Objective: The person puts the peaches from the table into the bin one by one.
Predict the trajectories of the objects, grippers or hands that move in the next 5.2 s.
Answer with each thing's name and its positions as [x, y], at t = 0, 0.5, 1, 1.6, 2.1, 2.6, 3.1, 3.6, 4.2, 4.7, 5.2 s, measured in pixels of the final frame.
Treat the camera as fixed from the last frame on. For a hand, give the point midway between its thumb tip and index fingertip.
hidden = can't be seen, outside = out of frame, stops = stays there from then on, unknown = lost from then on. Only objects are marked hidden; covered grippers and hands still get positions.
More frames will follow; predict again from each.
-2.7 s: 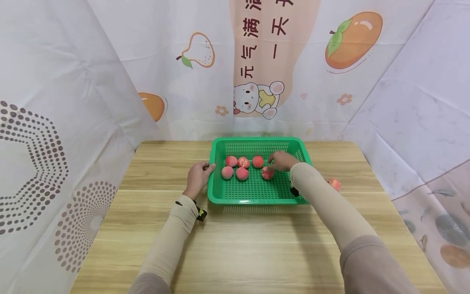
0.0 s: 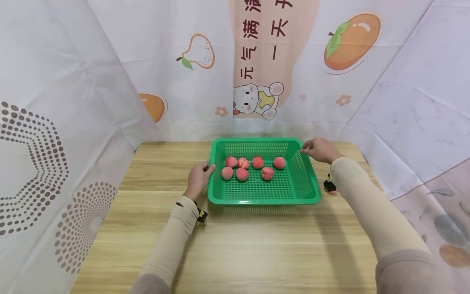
right hand: [307, 151] [318, 153] [329, 163] [337, 177] [339, 186] [336, 188] [336, 189] [340, 190] [340, 189] [336, 187] [336, 184]

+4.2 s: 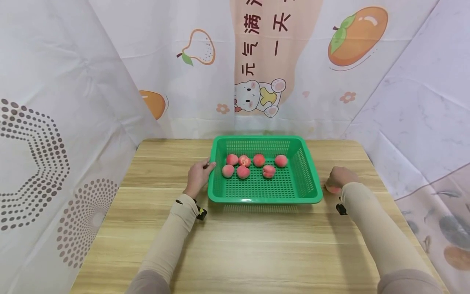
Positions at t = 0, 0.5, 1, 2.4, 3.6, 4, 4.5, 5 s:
pink-red peach: [333, 187] [333, 187] [335, 186] [335, 166] [329, 153] [325, 148] [318, 145] [308, 141]
right hand: [343, 189] [338, 186] [338, 182] [338, 161] [332, 147] [328, 143] [321, 141] [311, 137]

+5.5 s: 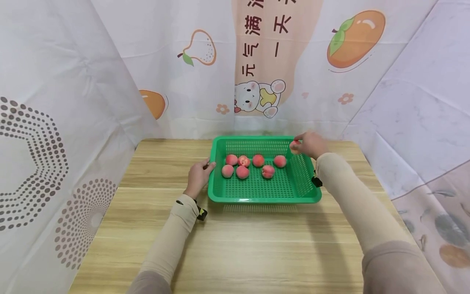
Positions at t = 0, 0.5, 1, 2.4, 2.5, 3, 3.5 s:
pink-red peach: [296, 147] [290, 158] [286, 168] [283, 173] stops
right hand: [297, 144] [292, 156] [290, 169] [288, 173] [287, 172] [285, 162] [293, 148]

